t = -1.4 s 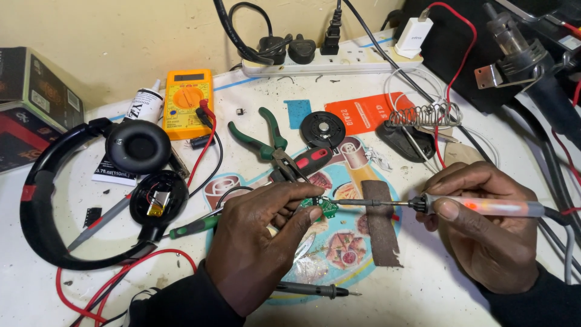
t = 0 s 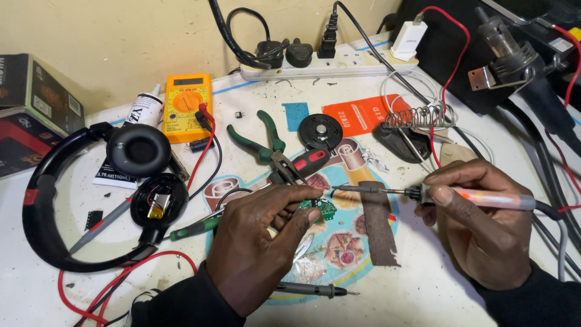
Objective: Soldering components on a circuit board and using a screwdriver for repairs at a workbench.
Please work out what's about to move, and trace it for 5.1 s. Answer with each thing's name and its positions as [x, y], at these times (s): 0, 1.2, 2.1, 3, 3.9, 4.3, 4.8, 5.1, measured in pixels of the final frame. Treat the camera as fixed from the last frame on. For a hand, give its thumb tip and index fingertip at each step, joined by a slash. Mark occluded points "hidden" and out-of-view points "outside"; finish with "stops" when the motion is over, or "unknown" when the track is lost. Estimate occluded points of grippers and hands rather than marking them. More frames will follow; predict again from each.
soldering iron with translucent handle: [451, 195] [469, 187] [473, 189] [461, 191] [443, 190] [435, 193] [436, 190] [447, 193]
small green circuit board: [320, 209] [345, 259] stops
screwdriver with black and red handle: [295, 170] [283, 177] [270, 149] [273, 142] [261, 154] stops
green-handled pliers: [274, 156] [274, 156] [249, 128] hidden [252, 128] stops
tiny black and silver component: [239, 114] [239, 114] hidden hidden [381, 202] [405, 211] [412, 214] hidden
left hand: [314, 211]/[323, 196] [261, 200]/[257, 181] [253, 171]/[259, 168] [270, 165]/[279, 159] [364, 199]/[362, 195] [389, 210]/[384, 205] [394, 211]/[388, 208] [350, 214]/[351, 213]
right hand: [441, 193]/[439, 188] [454, 174]/[456, 180] [459, 180]/[459, 165] [454, 176]/[452, 170] [404, 204]/[424, 158] [391, 223]/[418, 167] [404, 226]/[415, 165] [430, 195]/[412, 161]

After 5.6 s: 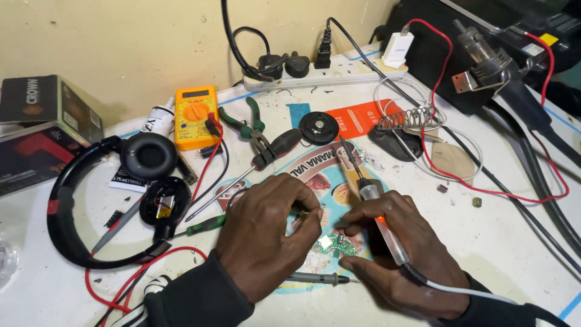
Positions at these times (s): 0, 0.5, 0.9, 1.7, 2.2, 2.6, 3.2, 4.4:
soldering iron with translucent handle: [378, 216] [377, 215] [411, 193] [422, 189] [377, 210] [392, 200] [375, 202] [369, 194]
small green circuit board: [336, 244] [338, 246] [353, 231] [358, 220] [328, 225] [327, 227] [323, 231] [321, 232]
brown sandpaper strip: [385, 218] [385, 218] [385, 218] [385, 218] [351, 240] [369, 231] [369, 220] [369, 220]
left hand: [314, 214]/[312, 214] [321, 213]/[320, 213] [350, 224]/[347, 224] [349, 217]/[348, 213] [315, 216]/[317, 222] [318, 214]/[323, 217] [319, 216]/[323, 222] [323, 212]/[318, 217]
right hand: [344, 262]/[348, 221] [346, 248]/[345, 208] [358, 232]/[376, 180] [363, 231]/[385, 178] [348, 240]/[347, 208] [354, 226]/[358, 200] [342, 231]/[344, 196] [335, 230]/[339, 185]

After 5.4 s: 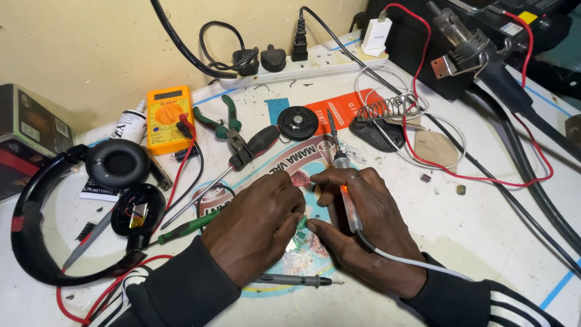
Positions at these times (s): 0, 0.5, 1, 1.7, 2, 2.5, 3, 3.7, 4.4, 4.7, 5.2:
soldering iron with translucent handle: [344, 186] [345, 186] [384, 176] [415, 242] [403, 242] [400, 242] [399, 238] [409, 233] [402, 246] [399, 245] [391, 241]
left hand: [300, 210]/[300, 214] [299, 212]/[298, 215] [303, 212]/[298, 216] [297, 212]/[296, 217] [294, 210]/[294, 219] [294, 211]/[294, 219] [295, 210]/[295, 218] [298, 211]/[298, 219] [299, 248]/[289, 233] [299, 253]/[296, 237] [299, 250]/[287, 251]
right hand: [313, 222]/[315, 179] [314, 222]/[315, 178] [368, 189]/[363, 148] [395, 243]/[394, 222] [385, 246]/[382, 225] [380, 247]/[376, 227] [382, 242]/[375, 223] [393, 237]/[387, 217] [382, 247]/[383, 231] [377, 247]/[379, 231] [370, 244]/[374, 228]

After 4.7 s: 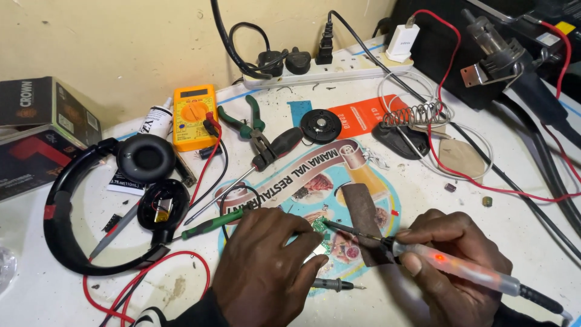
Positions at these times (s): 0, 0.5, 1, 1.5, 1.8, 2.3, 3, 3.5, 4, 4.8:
soldering iron with translucent handle: [429, 255] [421, 251] [418, 252] [440, 247] [464, 224] [501, 225] [496, 243] [492, 241] [486, 236] [482, 226]
small green circuit board: [320, 233] [320, 234] [321, 235] [321, 234] [323, 234] [332, 209] [332, 208] [337, 202] [336, 200] [328, 200]
left hand: [323, 258]/[321, 241] [323, 255]/[311, 254] [324, 255]/[313, 255] [320, 255]/[313, 252] [328, 250]/[316, 231] [338, 213]/[339, 204] [342, 214]/[344, 198] [332, 199]/[334, 196] [333, 198]/[331, 196] [338, 201]/[339, 201]
right hand: [407, 256]/[408, 239] [399, 252]/[402, 237] [397, 255]/[396, 235] [420, 251]/[415, 230] [445, 220]/[444, 212] [494, 222]/[482, 205] [485, 252]/[478, 222] [477, 229]/[472, 222] [475, 223]/[473, 223] [481, 211]/[469, 216]

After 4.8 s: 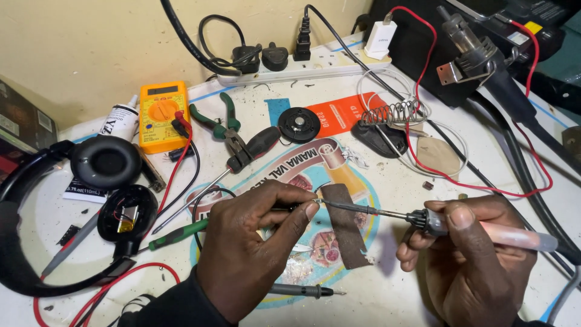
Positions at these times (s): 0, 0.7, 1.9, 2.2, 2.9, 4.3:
soldering iron with translucent handle: [458, 226] [468, 218] [441, 199] [422, 204] [427, 204] [406, 209]
small green circuit board: [304, 204] [300, 193] [305, 222] [311, 230] [300, 229] [308, 213]
left hand: [313, 206]/[316, 204] [309, 205]/[300, 187] [306, 223]/[316, 208] [308, 227]/[306, 224] [299, 244]/[302, 224] [291, 232]/[304, 236]
right hand: [458, 211]/[446, 216] [476, 204]/[454, 205] [437, 190]/[419, 194] [412, 192]/[408, 208] [416, 191]/[410, 203] [393, 196]/[394, 208]

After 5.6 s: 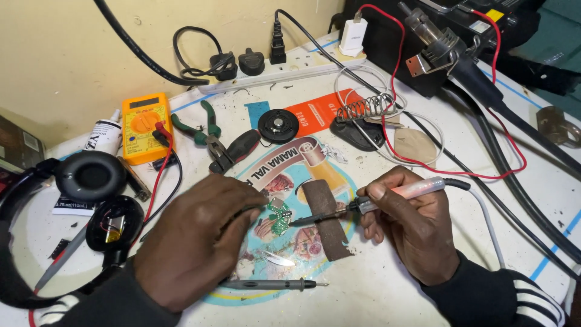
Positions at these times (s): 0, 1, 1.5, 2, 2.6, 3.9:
soldering iron with translucent handle: [386, 199] [379, 201] [388, 193] [395, 180] [417, 166] [400, 280]
small green circuit board: [279, 216] [281, 221] [281, 218] [274, 209] [276, 190] [267, 193]
left hand: [253, 212]/[268, 200] [276, 230]/[280, 219] [275, 228]/[276, 206] [275, 222]/[266, 198] [268, 195]/[265, 175] [267, 213]/[251, 225]
right hand: [372, 188]/[368, 198] [366, 192]/[365, 202] [378, 182]/[373, 193] [386, 165]/[377, 175] [418, 158]/[409, 159] [402, 261]/[393, 275]

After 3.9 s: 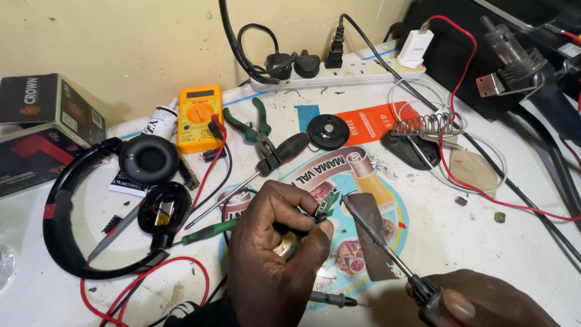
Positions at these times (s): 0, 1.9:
soldering iron with translucent handle: [440, 313] [478, 291]
small green circuit board: [327, 203] [330, 215]
left hand: [325, 225]/[308, 235] [349, 241]/[324, 187]
right hand: [446, 293]/[432, 306] [478, 268]/[434, 291]

